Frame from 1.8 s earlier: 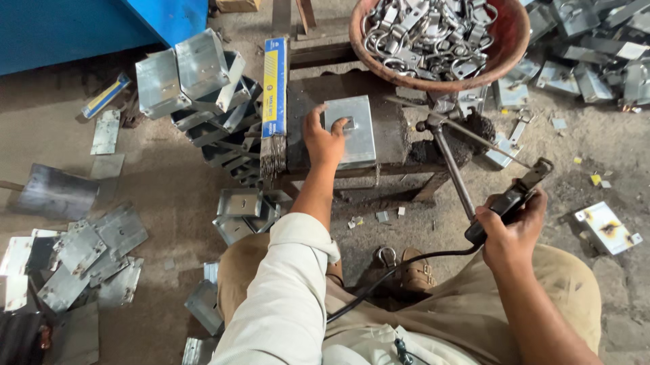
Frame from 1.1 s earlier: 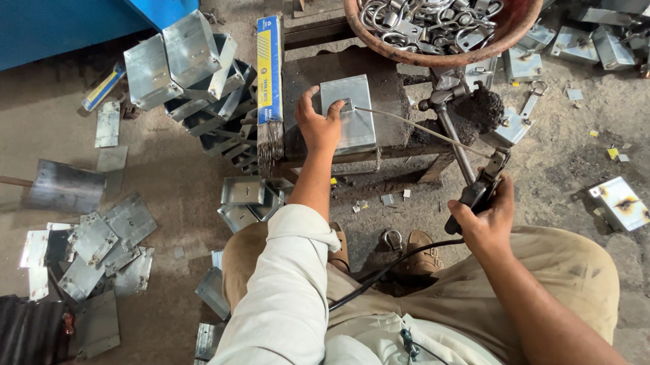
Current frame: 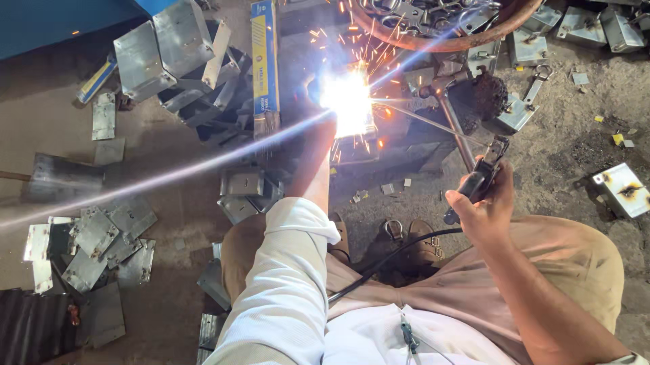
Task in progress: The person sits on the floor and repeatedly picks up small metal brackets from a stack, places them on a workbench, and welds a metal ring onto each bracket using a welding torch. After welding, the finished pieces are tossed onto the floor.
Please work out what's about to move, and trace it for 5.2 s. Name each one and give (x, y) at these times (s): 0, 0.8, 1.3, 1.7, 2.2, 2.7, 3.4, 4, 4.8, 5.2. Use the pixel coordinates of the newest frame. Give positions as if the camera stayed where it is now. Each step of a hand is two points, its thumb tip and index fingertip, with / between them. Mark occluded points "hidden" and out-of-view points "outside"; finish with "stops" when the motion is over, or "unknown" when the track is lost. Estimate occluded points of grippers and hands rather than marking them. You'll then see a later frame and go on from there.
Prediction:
black welding electrode holder: (477, 180) (473, 180) (472, 181) (494, 175) (501, 172) (492, 160) (511, 158) (509, 159) (493, 160) (496, 159)
galvanized metal box bracket: (350, 100) (346, 100) (345, 99) (345, 99) (341, 104) (328, 102) (312, 101) (353, 114) (359, 106) (363, 104)
left hand: (336, 90)/(312, 76) (338, 90)/(307, 76) (333, 90)/(306, 74) (336, 87)/(306, 73) (336, 89)/(307, 74) (370, 124)/(314, 108) (288, 138)/(345, 127) (323, 153)/(308, 98) (320, 146)/(313, 88) (320, 148)/(315, 91)
right hand: (450, 193)/(479, 162) (447, 191)/(478, 160) (444, 192)/(474, 160) (470, 182)/(499, 153) (524, 159)/(505, 151) (513, 145)/(500, 145) (538, 145)/(511, 149) (489, 169)/(510, 139) (473, 173)/(489, 154) (475, 175)/(492, 155)

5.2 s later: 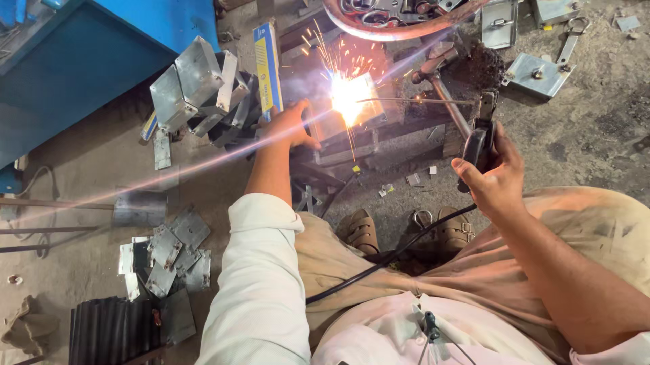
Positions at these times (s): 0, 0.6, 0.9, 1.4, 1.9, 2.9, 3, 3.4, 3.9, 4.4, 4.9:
black welding electrode holder: (478, 144) (481, 142) (485, 141) (478, 160) (301, 257) (301, 240) (296, 240) (295, 241) (303, 240) stops
galvanized metal box bracket: (345, 106) (346, 105) (347, 104) (317, 115) stops
left hand: (316, 153)/(306, 101) (317, 152)/(306, 100) (319, 150)/(309, 98) (352, 166)/(339, 140) (412, 210)/(412, 190) (417, 215)/(417, 192) (418, 216)/(419, 192) (417, 216)/(418, 190) (415, 216)/(416, 190) (413, 214)/(413, 187) (407, 212)/(406, 184)
right hand: (458, 163)/(476, 140) (459, 159)/(480, 124) (464, 157)/(481, 127) (469, 177)/(489, 134) (329, 265)/(310, 250) (332, 244)/(310, 228) (327, 244)/(306, 230) (328, 245)/(305, 231) (334, 243)/(311, 229) (330, 245)/(310, 229) (325, 241)/(308, 225)

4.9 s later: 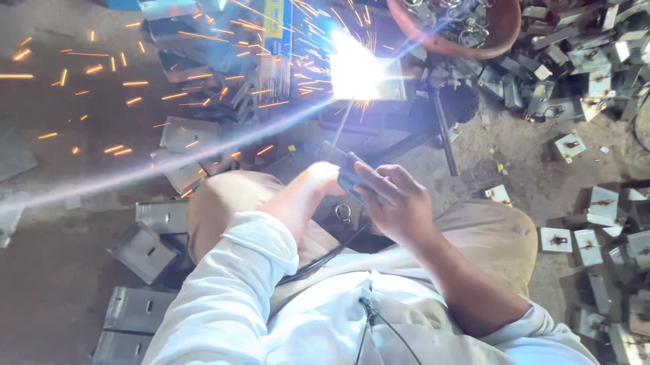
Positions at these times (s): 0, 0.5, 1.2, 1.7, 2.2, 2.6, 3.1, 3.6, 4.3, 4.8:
black welding electrode holder: (355, 176) (553, 204) (447, 267) (438, 256) (438, 256) hidden hidden hidden hidden hidden
galvanized metal box bracket: (369, 79) (369, 79) (365, 77) (592, 188) hidden hidden hidden hidden hidden hidden
galvanized metal box bracket: outside outside outside outside outside outside outside outside (341, 114) (340, 126)
left hand: (354, 199)/(355, 177) (327, 99)/(311, 71) (304, 98)/(327, 45) (525, 190)/(560, 157) (387, 171)/(390, 151) (271, 94)/(258, 74) outside outside (292, 121)/(304, 111) (319, 141)/(332, 113)
right hand: (358, 187)/(359, 165) (572, 205)/(537, 195) (453, 265)/(441, 269) (452, 268)/(439, 273) (508, 273)/(494, 275) (420, 238)/(422, 235) (379, 172)/(379, 169) (381, 159)/(380, 156) (392, 145)/(388, 149) (372, 157)/(371, 147)

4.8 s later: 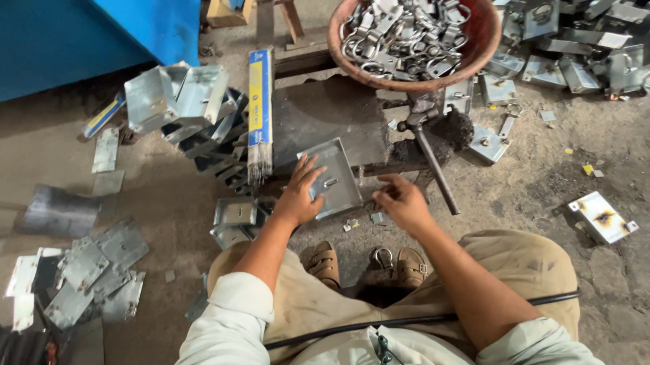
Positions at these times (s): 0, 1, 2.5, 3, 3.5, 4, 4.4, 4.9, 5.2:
metal ring with clasp: hidden hidden (378, 135) (356, 168) (334, 153) (334, 151) (334, 148) (341, 150) (340, 152)
metal-handled hammer: (432, 162) (432, 162) (432, 162) (432, 162) (435, 142) (410, 144) (494, 213) (409, 157) (377, 194)
left hand: (321, 196)/(325, 168) (380, 73)/(360, 60) (370, 120)/(364, 127) (349, 148)/(351, 155) (328, 133)/(324, 135) (328, 133)/(327, 133) (331, 130)/(325, 136) (336, 136)/(331, 134) (327, 137)/(326, 131)
right hand: (376, 197)/(379, 184) (365, 191)/(368, 176) (394, 167)/(412, 138) (364, 202)/(373, 195) (443, 173)/(457, 155) (422, 181)/(433, 151) (560, 207)/(540, 203) (417, 200)/(422, 178) (402, 212)/(402, 200)

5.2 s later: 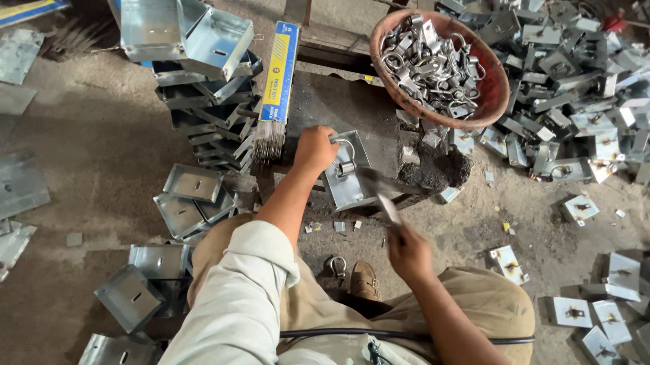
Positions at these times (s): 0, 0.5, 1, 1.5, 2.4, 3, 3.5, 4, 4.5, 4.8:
black welding electrode holder: hidden hidden hidden hidden (584, 259) (440, 230) (434, 229) (432, 227) stops
galvanized metal box bracket: (349, 172) (363, 158) (345, 147) (349, 146) (353, 143) (353, 145) (354, 142) (351, 141) (347, 136) (354, 138)
metal ring with clasp: (344, 158) (362, 150) hidden hidden hidden hidden hidden hidden hidden hidden
metal-handled hammer: (386, 206) (429, 180) (436, 177) (440, 182) stops
left hand: (337, 141)/(336, 135) (351, 140)/(350, 139) (344, 164)/(339, 154) (343, 133)/(346, 129) (343, 130)/(343, 126) (342, 132)/(339, 128) (343, 130)/(340, 126) (339, 130)/(337, 125) (341, 124)/(336, 117) (342, 126)/(327, 104)
right hand: (398, 227)/(401, 217) (432, 214)/(438, 195) (428, 207)/(437, 192) (519, 262)/(535, 253) (590, 238)/(607, 231) (427, 228)/(445, 221) (420, 227)/(437, 219) (417, 226)/(434, 214) stops

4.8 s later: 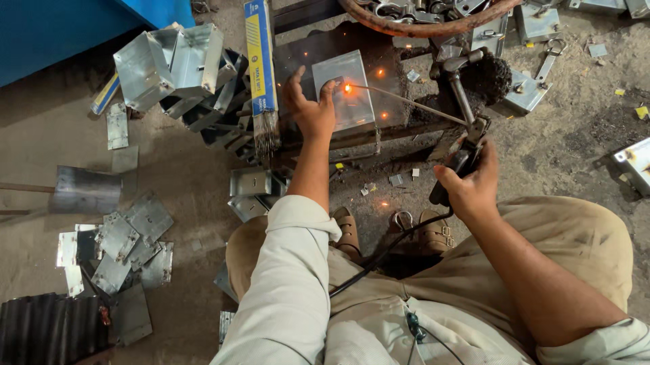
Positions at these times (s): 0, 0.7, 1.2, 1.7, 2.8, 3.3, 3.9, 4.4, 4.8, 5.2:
black welding electrode holder: (460, 163) (491, 153) (495, 156) (505, 158) (468, 160) (468, 154) (467, 154) (469, 153) (472, 149) (359, 234)
galvanized metal box bracket: (343, 92) (341, 94) (328, 107) (308, 115) (337, 120) (339, 113) (339, 111) (340, 110) (325, 118) (305, 133)
left hand: (331, 83)/(301, 69) (330, 83)/(300, 71) (368, 123)/(313, 115) (287, 143)/(340, 127) (311, 156)/(300, 96) (310, 151)/(301, 91) (310, 150)/(301, 93) (310, 150)/(301, 92) (318, 147)/(293, 86) (376, 222)/(373, 184)
right hand: (438, 167)/(462, 146) (485, 150)/(500, 130) (498, 146)/(508, 134) (509, 144)/(521, 136) (450, 161)/(473, 132) (448, 157)/(468, 127) (449, 157)/(467, 128) (447, 157)/(466, 128) (457, 149)/(480, 124) (354, 246)/(348, 233)

